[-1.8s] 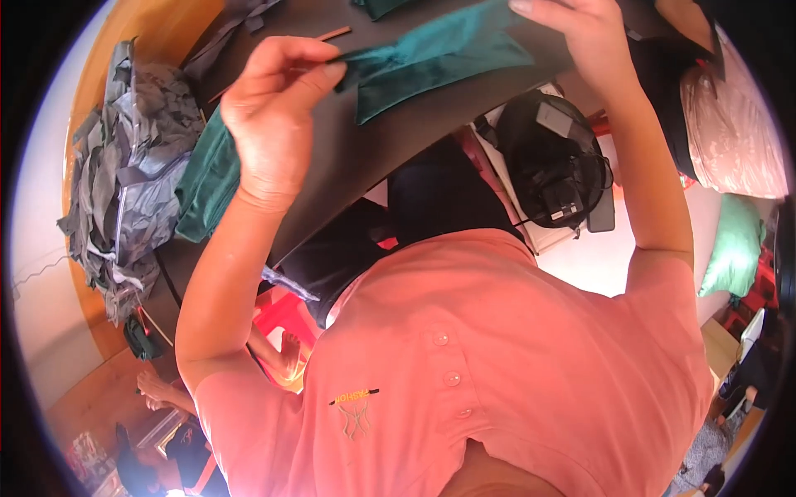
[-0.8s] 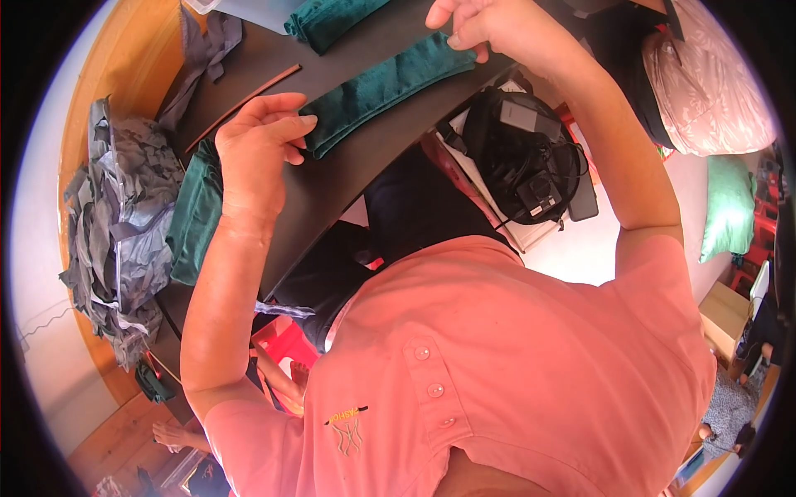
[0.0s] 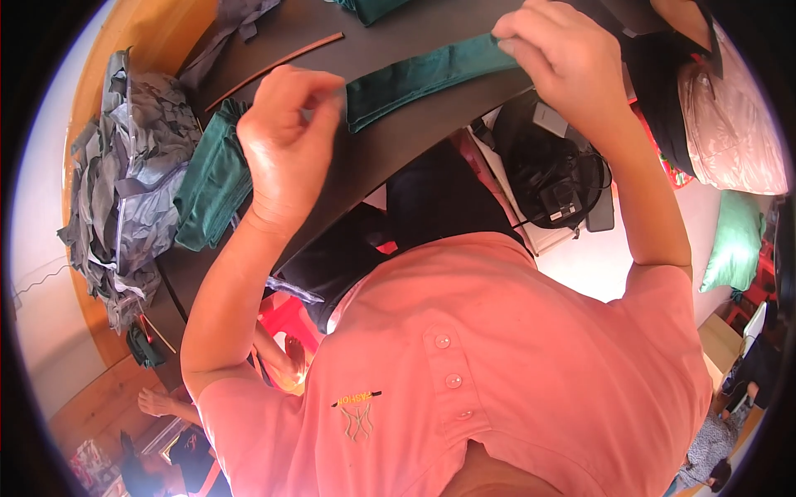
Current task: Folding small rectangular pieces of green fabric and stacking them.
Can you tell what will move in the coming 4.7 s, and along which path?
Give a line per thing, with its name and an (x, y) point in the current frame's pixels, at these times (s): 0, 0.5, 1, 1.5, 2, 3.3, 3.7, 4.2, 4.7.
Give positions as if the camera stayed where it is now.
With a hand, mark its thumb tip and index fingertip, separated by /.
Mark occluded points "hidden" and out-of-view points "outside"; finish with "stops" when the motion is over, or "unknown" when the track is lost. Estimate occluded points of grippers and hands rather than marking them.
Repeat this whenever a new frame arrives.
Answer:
green velvet fabric strip: hidden outside outside outside (450, 38) (437, 69) (442, 62) (430, 65) (439, 62)
left hand: (334, 102)/(332, 86) (370, 106)/(369, 96) outside outside (376, 61)/(377, 52) (367, 88)/(372, 68) (367, 86)/(381, 79) (404, 83)/(400, 67) (411, 84)/(404, 68)
right hand: (509, 50)/(512, 36) outside outside outside outside (483, 39)/(480, 27) (493, 29)/(484, 19) (505, 43)/(492, 35) (501, 54)/(484, 34)

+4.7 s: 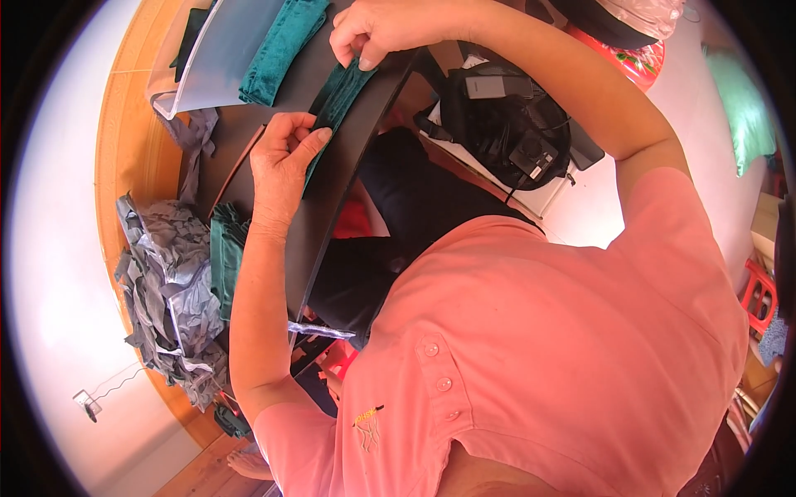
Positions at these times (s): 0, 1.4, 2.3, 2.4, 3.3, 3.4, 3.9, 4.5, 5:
green velvet fabric strip: (332, 107) (325, 155) (325, 155) (325, 155) hidden hidden hidden hidden hidden
green velvet fabric strip: hidden (296, 40) (290, 72) (283, 85) (315, 141) (319, 140) (318, 148) stops
left hand: (327, 133)/(317, 124) (278, 87)/(267, 77) (252, 111)/(247, 109) (243, 122)/(238, 119) (272, 175)/(273, 178) (277, 172)/(278, 177) (278, 178)/(276, 177) (349, 217)/(305, 170) (284, 157)/(266, 142)
right hand: (370, 70)/(351, 64) (316, 8)/(307, 2) (318, 17)/(307, 17) (316, 27)/(302, 29) (334, 86)/(339, 83) (337, 88)/(340, 84) (350, 87)/(350, 79) (380, 139)/(339, 98) outside

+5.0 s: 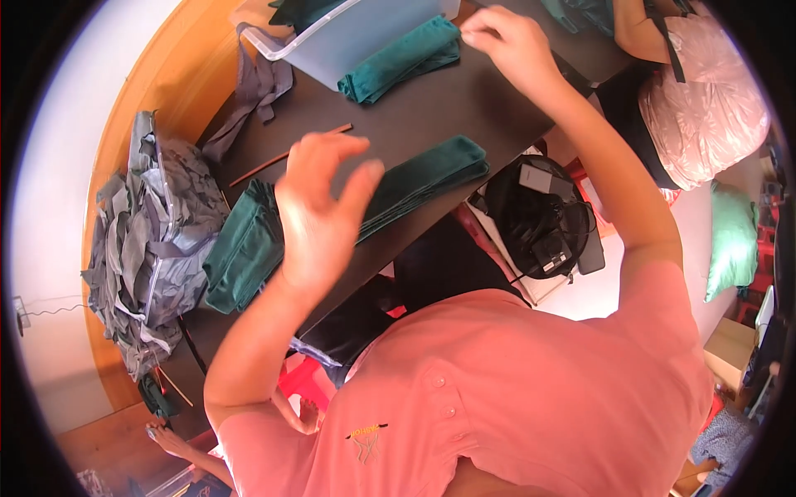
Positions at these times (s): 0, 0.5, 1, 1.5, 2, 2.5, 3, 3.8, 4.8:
green velvet fabric strip: (400, 58) (408, 61) (407, 62) (426, 50) (426, 45) (409, 75) (388, 130) (398, 155) (407, 178)
left hand: (374, 173)/(362, 149) (363, 90)/(355, 80) (363, 90)/(361, 81) (430, 61)/(421, 43) (426, 63)/(416, 50) (353, 92)/(366, 99) (322, 150)/(328, 147) (340, 170)/(330, 169) (342, 187)/(350, 178)
right hand: (471, 37)/(472, 33) (457, 38)/(459, 35) (435, 39)/(438, 34) (447, 45)/(452, 38) (435, 29)/(441, 24) outside (457, 76)/(466, 73) (460, 114)/(466, 114) (457, 138)/(467, 129)

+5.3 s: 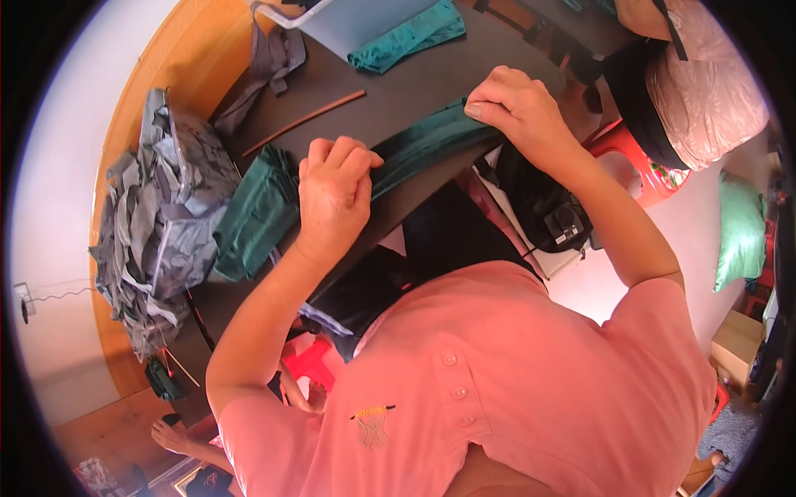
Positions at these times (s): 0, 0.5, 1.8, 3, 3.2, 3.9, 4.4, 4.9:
green velvet fabric strip: (408, 36) (422, 28) (432, 36) (435, 38) (434, 35) (390, 29) outside outside
left hand: (362, 173)/(376, 165) (385, 64)/(389, 48) (415, 46)/(414, 35) (424, 38)/(417, 15) (420, 32)/(415, 17) outside (365, 72)/(344, 33) (435, 71)/(400, 38)
right hand: (473, 110)/(477, 106) (450, 10)/(458, 8) (443, 25)/(448, 19) (432, 16)/(431, 12) (429, 10)/(421, 4) outside unknown

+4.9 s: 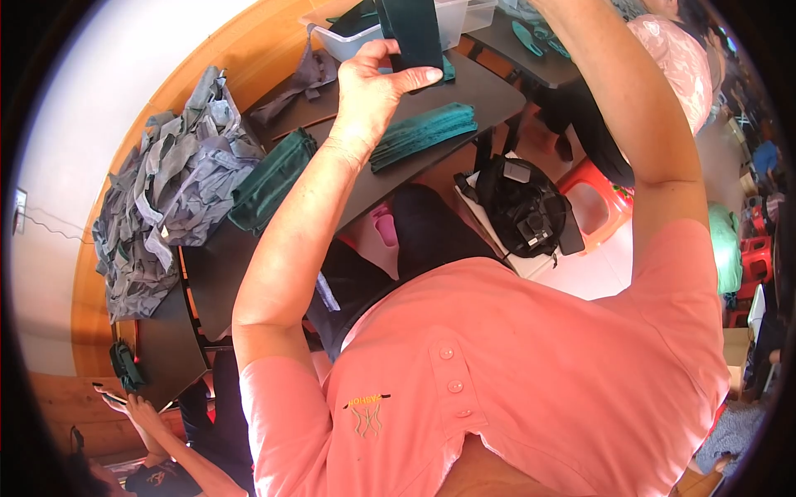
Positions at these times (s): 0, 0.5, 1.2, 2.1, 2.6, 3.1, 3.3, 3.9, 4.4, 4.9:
green velvet fabric strip: (412, 25) (400, 58) (407, 114) (414, 141) (416, 139) (433, 139) (438, 129) stops
left hand: (436, 73)/(417, 55) (360, 63)/(363, 74) (367, 114)/(362, 121) (373, 140)/(374, 133) (369, 160)/(386, 149) (425, 131)/(435, 123) (441, 139)/(444, 122) (438, 124)/(438, 118) stops
right hand: outside (444, 14)/(448, 12) (445, 91)/(450, 90) (454, 115)/(450, 118) (455, 123)/(446, 125) (450, 121)/(445, 119) (473, 98)/(468, 95) (462, 105)/(460, 107) (449, 103)/(450, 104) (469, 116)/(469, 108)

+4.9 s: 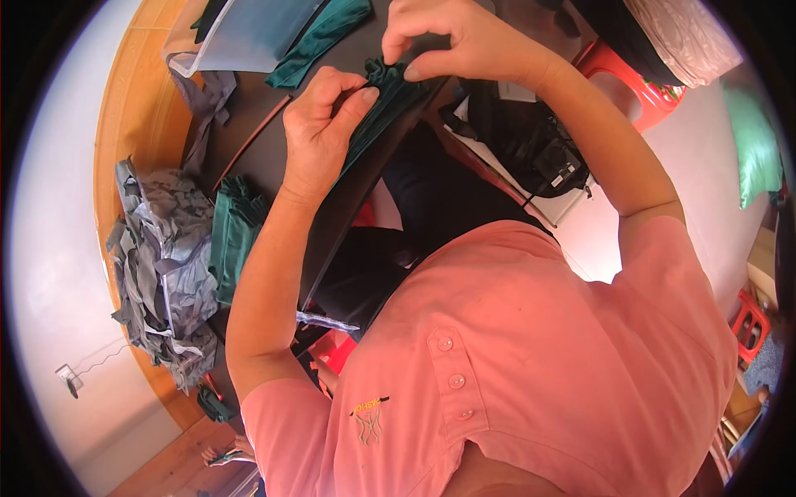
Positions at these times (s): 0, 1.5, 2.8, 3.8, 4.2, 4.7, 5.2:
left hand: (375, 93)/(366, 88) (382, 104)/(364, 90) (382, 98)/(358, 86) (383, 95)/(358, 85) (386, 100)/(356, 86) (384, 98)/(355, 85) (379, 97)/(349, 84)
right hand: (410, 71)/(405, 58) (403, 64)/(399, 54) (393, 65)/(400, 52) (421, 85)/(423, 68) (394, 71)/(404, 59) (423, 83)/(419, 71) (418, 77)/(423, 66)

